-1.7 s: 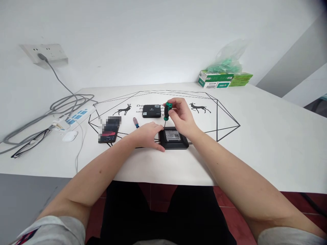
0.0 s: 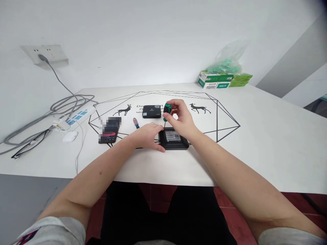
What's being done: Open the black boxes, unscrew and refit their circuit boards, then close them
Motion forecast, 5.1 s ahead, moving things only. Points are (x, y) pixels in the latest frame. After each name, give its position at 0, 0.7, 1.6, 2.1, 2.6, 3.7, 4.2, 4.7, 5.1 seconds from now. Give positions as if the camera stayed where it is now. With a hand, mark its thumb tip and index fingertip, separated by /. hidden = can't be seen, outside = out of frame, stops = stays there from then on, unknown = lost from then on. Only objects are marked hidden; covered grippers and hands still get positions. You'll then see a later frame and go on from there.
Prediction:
green and black screwdriver: (167, 112) (171, 115) (169, 115) (165, 120) stops
left hand: (165, 152)/(163, 133) (166, 153)/(169, 132) (163, 147)/(168, 128) stops
right hand: (164, 115)/(166, 104) (167, 115)/(172, 105) (166, 115)/(170, 105) (168, 116)/(166, 111) (170, 110)/(170, 110) (164, 116)/(169, 110) (164, 115)/(168, 110) (163, 115)/(168, 109) (170, 109)/(170, 109)

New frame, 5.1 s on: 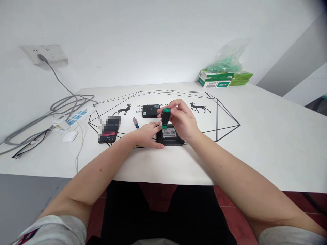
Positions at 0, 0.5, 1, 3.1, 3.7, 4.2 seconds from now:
green and black screwdriver: (166, 118) (164, 119) (164, 119) hidden (188, 122) (188, 122)
black box with stickers: (170, 135) (170, 135) (170, 135) (168, 125) (163, 118) (161, 118)
left hand: (164, 148)/(166, 129) (163, 147)/(167, 127) (164, 148)/(167, 128) (165, 141)/(167, 117) (163, 138)/(158, 103) (163, 134)/(153, 102)
right hand: (169, 109)/(170, 109) (167, 111)/(163, 109) (167, 110)/(164, 108) unknown

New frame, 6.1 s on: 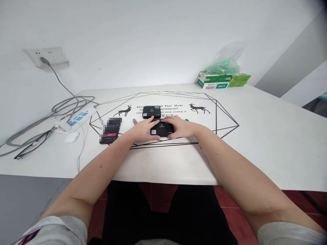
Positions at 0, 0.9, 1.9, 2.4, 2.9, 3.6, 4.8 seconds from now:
black box with stickers: (162, 128) (157, 129) (147, 126) (152, 129) (167, 129) (171, 115) (169, 110)
left hand: (161, 138)/(159, 121) (159, 139)/(159, 122) (148, 136)/(149, 120) (154, 138)/(153, 122) (158, 129)/(157, 119) (150, 124)/(142, 115) (149, 119)/(137, 113)
right hand: (169, 138)/(159, 123) (159, 139)/(155, 122) (162, 135)/(160, 125) (158, 141)/(154, 121) (173, 139)/(161, 123) (174, 123)/(167, 115) (172, 118)/(166, 111)

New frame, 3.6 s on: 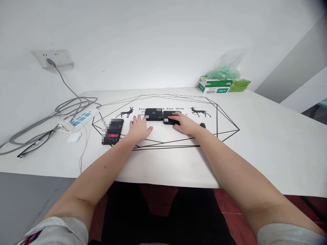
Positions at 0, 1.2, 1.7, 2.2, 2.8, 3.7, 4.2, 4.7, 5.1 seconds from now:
green and black screwdriver: (203, 127) (203, 127) (203, 127) (203, 127) (203, 127) (203, 127) (203, 127) (200, 130) (187, 110)
black box with stickers: (154, 114) (154, 114) (155, 112) (157, 112) (155, 122) (158, 123) (166, 131) (172, 133) (174, 136)
left hand: (151, 126)/(144, 117) (151, 120)/(139, 115) (161, 113)/(154, 107) (163, 114)/(157, 108) (166, 128)/(158, 117) (156, 115)/(151, 109) (167, 145)/(164, 119) (167, 146)/(165, 125) (170, 149)/(168, 128)
right hand: (175, 125)/(168, 117) (173, 120)/(168, 114) (169, 119)/(172, 111) (171, 119)/(172, 112) (175, 120)/(172, 113) (153, 135)/(155, 110) (168, 146)/(160, 124) (194, 130)/(196, 128) (183, 110)/(183, 101)

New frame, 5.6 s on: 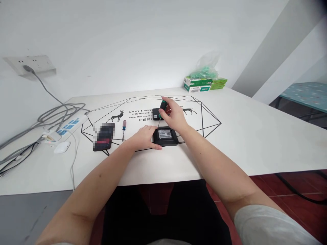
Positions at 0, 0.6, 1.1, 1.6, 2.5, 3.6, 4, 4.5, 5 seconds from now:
left hand: (163, 149)/(160, 132) (163, 150)/(159, 126) stops

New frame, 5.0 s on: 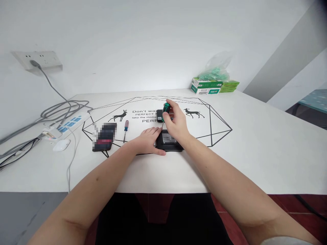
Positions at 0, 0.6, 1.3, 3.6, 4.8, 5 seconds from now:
green and black screwdriver: (166, 112) (165, 112) (168, 109) (161, 120) stops
black box with stickers: (170, 140) (170, 141) (170, 140) hidden (165, 136) (165, 135)
right hand: (163, 114)/(164, 101) (160, 115)/(164, 101) (164, 111)/(170, 97) (159, 117)/(157, 110) (159, 113)/(159, 109) (165, 108)/(159, 107)

